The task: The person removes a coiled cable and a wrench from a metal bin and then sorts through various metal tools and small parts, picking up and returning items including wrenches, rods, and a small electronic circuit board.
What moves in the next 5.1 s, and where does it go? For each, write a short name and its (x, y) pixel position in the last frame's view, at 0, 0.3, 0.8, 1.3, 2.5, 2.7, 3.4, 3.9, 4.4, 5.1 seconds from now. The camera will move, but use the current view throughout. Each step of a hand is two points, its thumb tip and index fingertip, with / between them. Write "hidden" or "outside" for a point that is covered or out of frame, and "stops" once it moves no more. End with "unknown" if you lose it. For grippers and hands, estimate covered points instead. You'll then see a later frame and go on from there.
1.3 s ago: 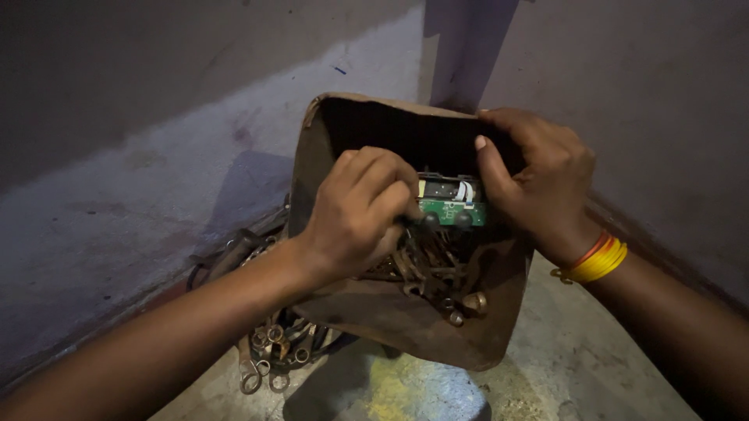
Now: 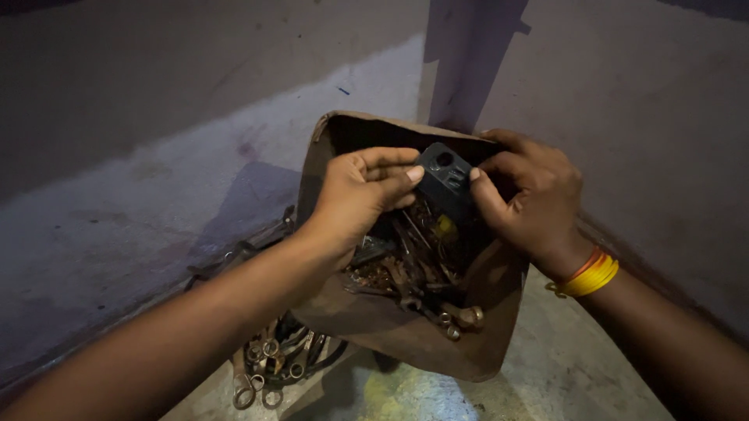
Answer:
square metal bin: (415, 248) (414, 245) (416, 246) (414, 242) (409, 236) (415, 239) (416, 231) (418, 231) (422, 230) (424, 231)
dark plastic case with green circuit board: (446, 179) (446, 175) (437, 210) hidden hidden (434, 217) (438, 199) (440, 181) (450, 168) (457, 171)
left hand: (418, 171)/(418, 157) (417, 168)/(418, 153) (432, 184)/(436, 151) (412, 222)/(419, 208) (390, 245)/(391, 236) (397, 229)/(410, 212) (409, 201)/(407, 196) (394, 192)/(408, 174) (463, 205)/(425, 152) (439, 143)/(440, 147)
right hand: (478, 172)/(485, 170) (477, 171)/(488, 175) (479, 171)/(492, 177) (481, 165)/(491, 170) (483, 155)/(492, 167) (486, 153)/(495, 164) (473, 168)/(476, 166) (459, 187)/(480, 168) (468, 176)/(485, 171) (475, 170)/(486, 176)

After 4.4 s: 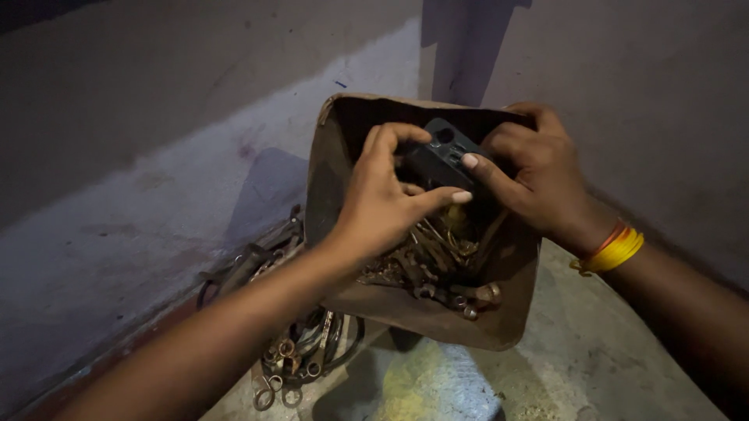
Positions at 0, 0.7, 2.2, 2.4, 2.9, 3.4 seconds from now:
square metal bin: (425, 222) (427, 223) (442, 202) stops
dark plastic case with green circuit board: (449, 157) (457, 160) hidden hidden (237, 236) (232, 212)
left hand: (463, 195)/(423, 142) (436, 132)/(438, 136) (211, 261)/(205, 235) (216, 241)/(218, 229) (221, 233)/(233, 226) (224, 220)/(234, 204)
right hand: (469, 164)/(487, 158) (475, 157)/(488, 163) (478, 150)/(492, 142) (475, 147)/(491, 140) stops

